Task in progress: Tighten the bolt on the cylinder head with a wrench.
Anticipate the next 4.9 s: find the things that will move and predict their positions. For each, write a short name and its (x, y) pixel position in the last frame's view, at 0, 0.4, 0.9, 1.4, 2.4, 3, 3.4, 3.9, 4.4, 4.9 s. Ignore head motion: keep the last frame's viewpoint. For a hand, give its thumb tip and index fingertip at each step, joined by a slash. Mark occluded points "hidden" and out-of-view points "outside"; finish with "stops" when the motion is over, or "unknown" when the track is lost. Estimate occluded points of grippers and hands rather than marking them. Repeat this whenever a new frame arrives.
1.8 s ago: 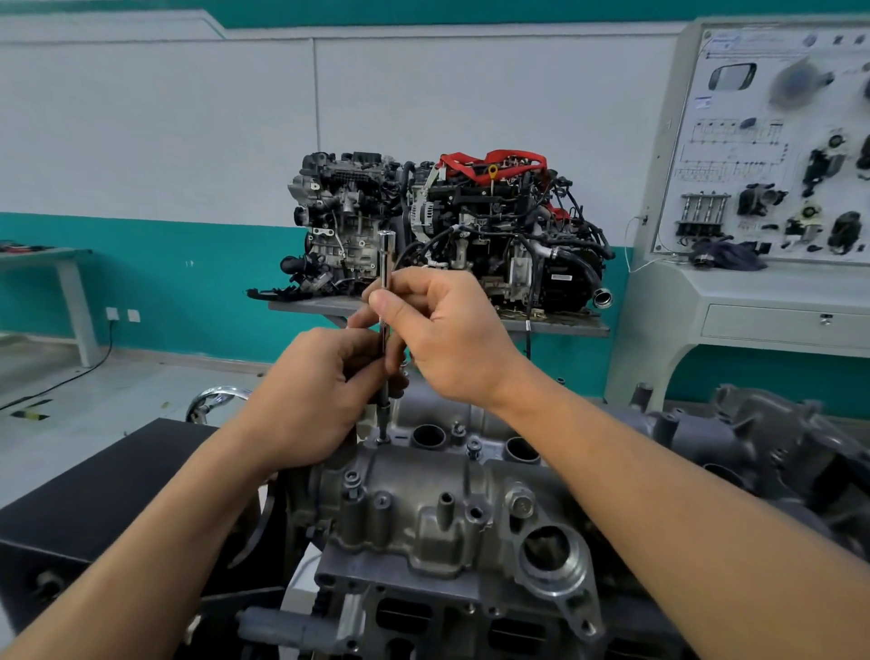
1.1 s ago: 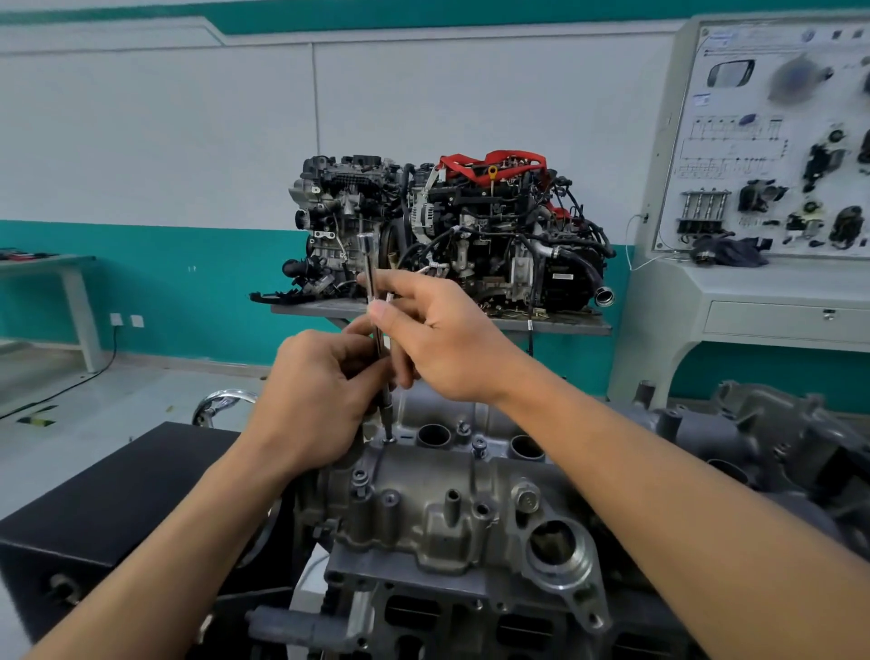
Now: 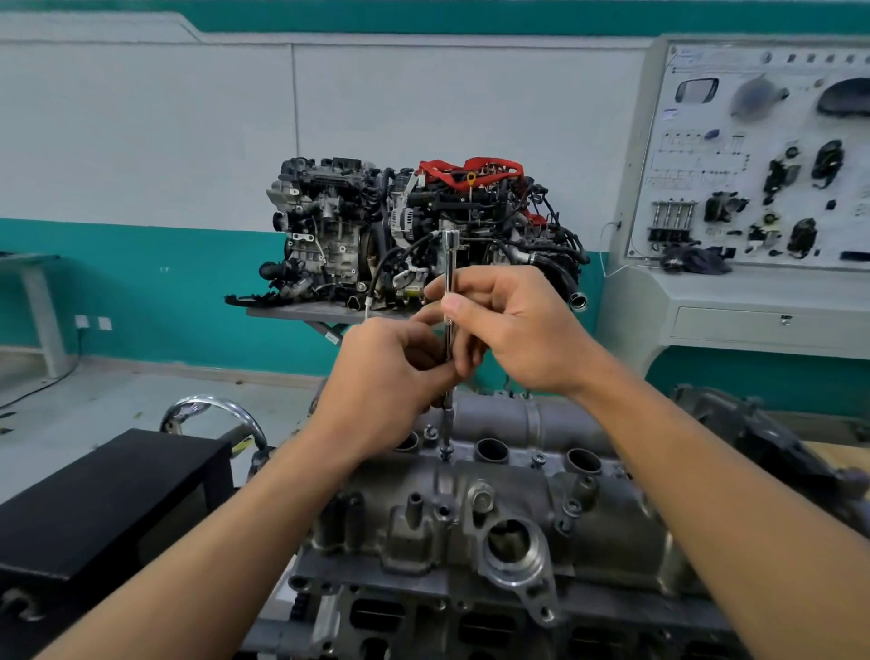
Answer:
chrome socket extension bar with bit: (449, 340) (456, 343) (465, 340) (463, 338) (461, 347) (468, 350) stops
left hand: (471, 359)/(452, 372) (477, 368)/(462, 373) (481, 376)/(467, 376) (476, 370)/(470, 368) (470, 377)/(480, 374) (466, 372)/(480, 385) (471, 367)/(468, 370) (473, 374)/(475, 379) (472, 371)/(472, 380) (469, 375)/(471, 391)
right hand: (445, 301)/(429, 307) (454, 305)/(437, 311) (464, 307)/(449, 308) (461, 306)/(448, 307) (453, 303)/(446, 297) (469, 294)/(446, 295) (447, 315)/(469, 315) (446, 319)/(479, 312) (446, 317)/(461, 317) (451, 314)/(459, 327)

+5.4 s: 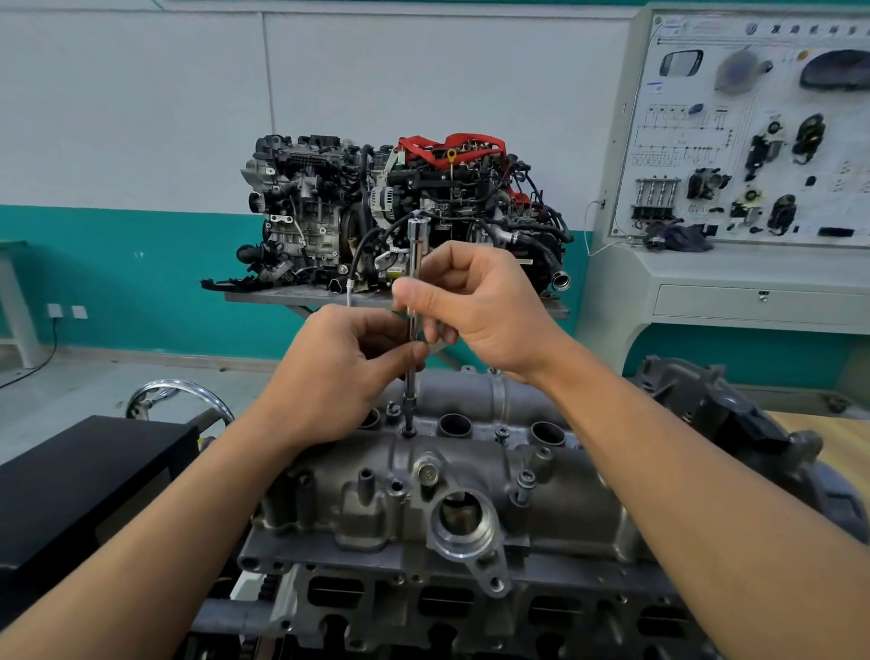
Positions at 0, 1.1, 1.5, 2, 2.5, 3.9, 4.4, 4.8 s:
chrome socket extension bar with bit: (413, 325) (421, 326) (414, 328) (479, 268) (514, 327) (519, 331) (525, 332) (526, 334)
left hand: (428, 345)/(428, 352) (440, 376)/(421, 383) (428, 373)/(420, 392) (501, 313)/(491, 324) (533, 365)/(512, 367) (539, 360)/(548, 347) (523, 348)/(539, 358) (517, 344)/(534, 351)
right hand: (399, 290)/(414, 293) (415, 285)/(418, 301) (412, 305)/(414, 330) (474, 228)/(456, 250) (516, 289)/(497, 288) (513, 296)/(518, 319) (525, 291)/(519, 303) (530, 277)/(517, 299)

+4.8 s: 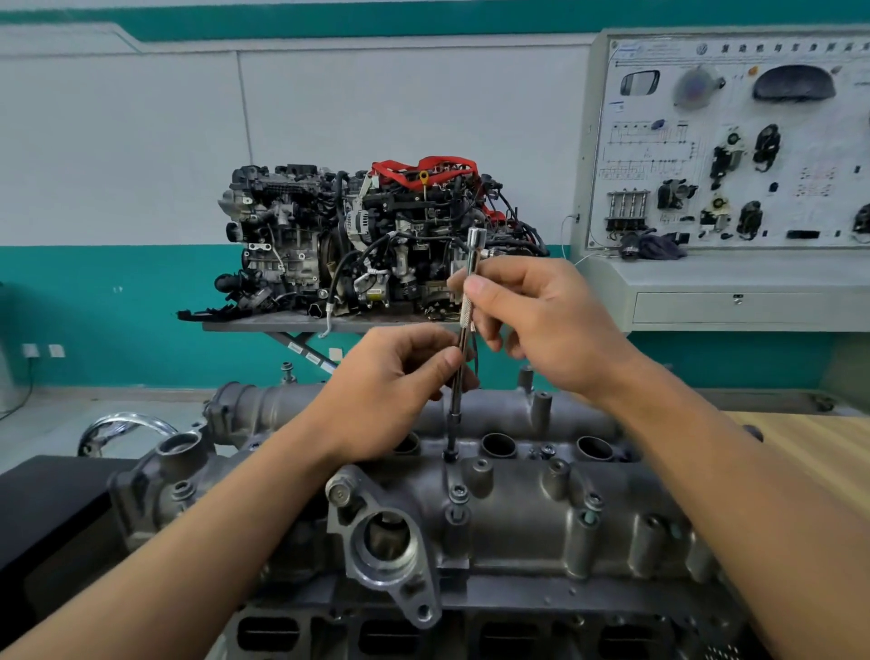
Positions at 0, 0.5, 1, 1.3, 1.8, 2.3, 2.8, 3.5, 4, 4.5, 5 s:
chrome socket extension bar with bit: (464, 342) (460, 342) (460, 343) (461, 345) (459, 345) (457, 346) (459, 345) (464, 323) (564, 336) stops
left hand: (457, 353)/(476, 360) (459, 358)/(474, 368) (460, 359)/(475, 362) (486, 364)/(465, 365) (477, 361)/(473, 360) (460, 363)/(475, 365) (477, 382)/(464, 387) (477, 361)/(475, 370) (570, 388)/(548, 385) (574, 385)/(554, 374) (575, 397)/(554, 387)
right hand: (462, 283)/(451, 306) (449, 296)/(441, 307) (444, 299)/(450, 321) (442, 306)/(468, 322) (444, 308)/(456, 327) (451, 305)/(440, 324) (444, 308)/(458, 331) (450, 274)/(466, 303) (563, 290)/(566, 319) (567, 287)/(565, 311) (563, 297)/(562, 323)

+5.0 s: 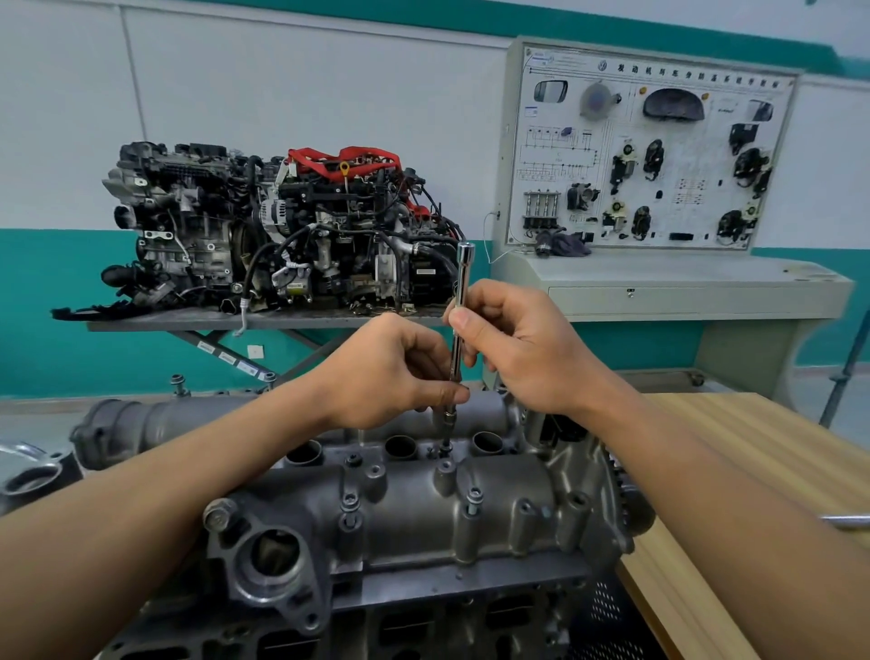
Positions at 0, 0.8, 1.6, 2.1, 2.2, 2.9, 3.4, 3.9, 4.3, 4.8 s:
left hand: (467, 398)/(450, 389) (459, 384)/(458, 386) (465, 376)/(464, 378) (457, 372)/(464, 374) (477, 381)/(463, 378) (479, 383)/(465, 380) (458, 374)/(467, 377) (458, 391)/(447, 388) (473, 394)/(443, 396) (459, 387)/(456, 380)
right hand: (453, 308)/(454, 330) (451, 316)/(442, 334) (447, 317)/(451, 343) (453, 316)/(445, 322) (447, 320)/(452, 329) (442, 321)/(463, 335) (450, 314)/(445, 333) (438, 322)/(444, 337) (432, 316)/(464, 331) (444, 312)/(436, 322)

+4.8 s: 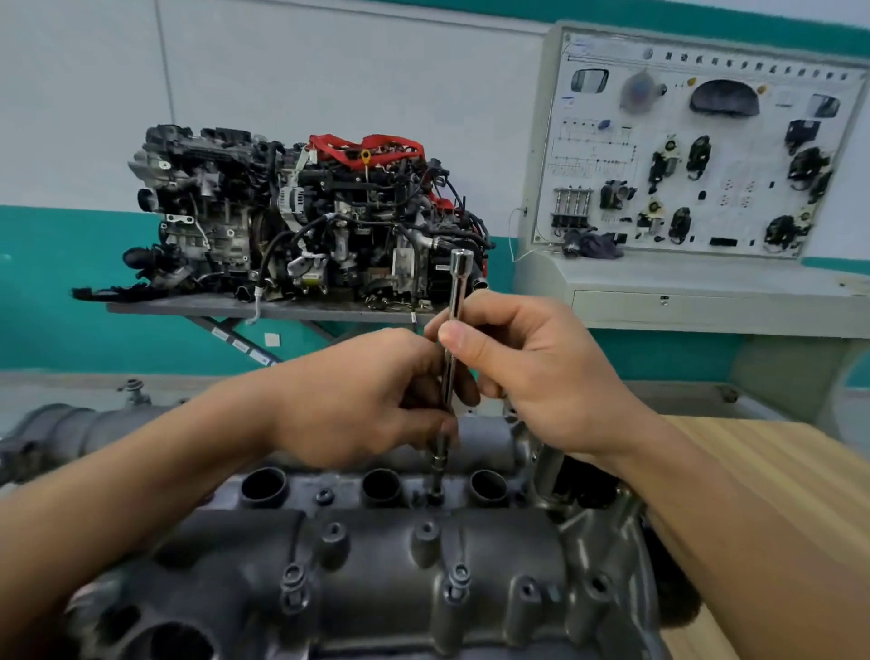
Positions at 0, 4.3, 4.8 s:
right hand: (440, 328)/(429, 340) (430, 315)/(439, 338) (452, 315)/(465, 347)

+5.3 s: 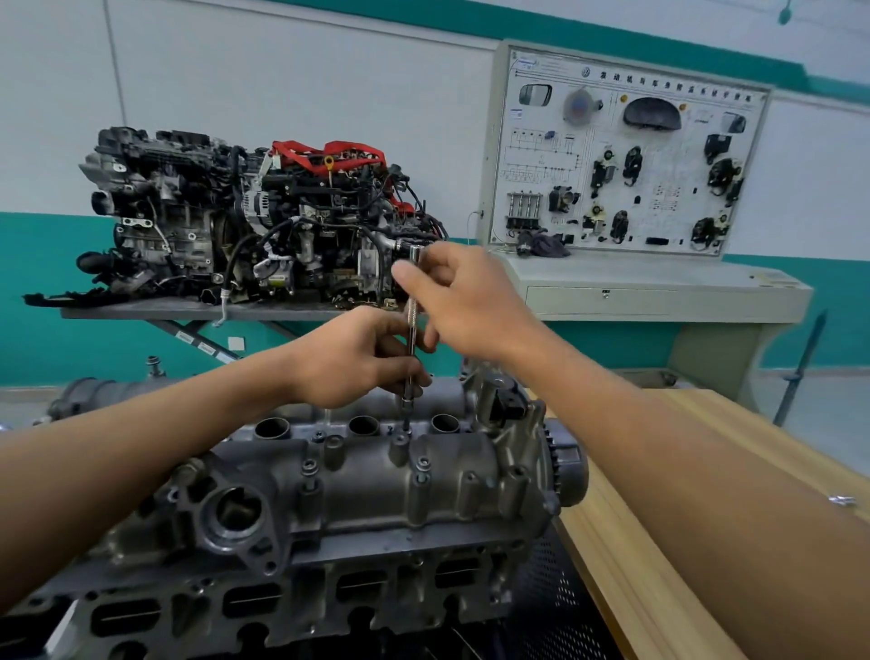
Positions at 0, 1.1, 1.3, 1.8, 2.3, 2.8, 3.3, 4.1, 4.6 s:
chrome socket extension bar with bit: (411, 336) (440, 328) (432, 326) (427, 333) (424, 331) (412, 323) (405, 335) (414, 329) (386, 339)
left hand: (449, 357)/(457, 349) (459, 317)/(442, 326) (453, 312)/(455, 314) (454, 314)/(442, 320) (450, 309)/(441, 327) (359, 300)/(343, 256) (343, 329)/(333, 304) (414, 350)/(401, 334) (410, 340)/(405, 365)
right hand: (396, 268)/(417, 295) (423, 246)/(464, 253) (436, 267)/(460, 256) (431, 252)/(464, 264) (414, 250)/(464, 273) (383, 238)/(446, 262) (376, 264)/(400, 274) (381, 244)/(444, 270) (360, 251)/(402, 279)

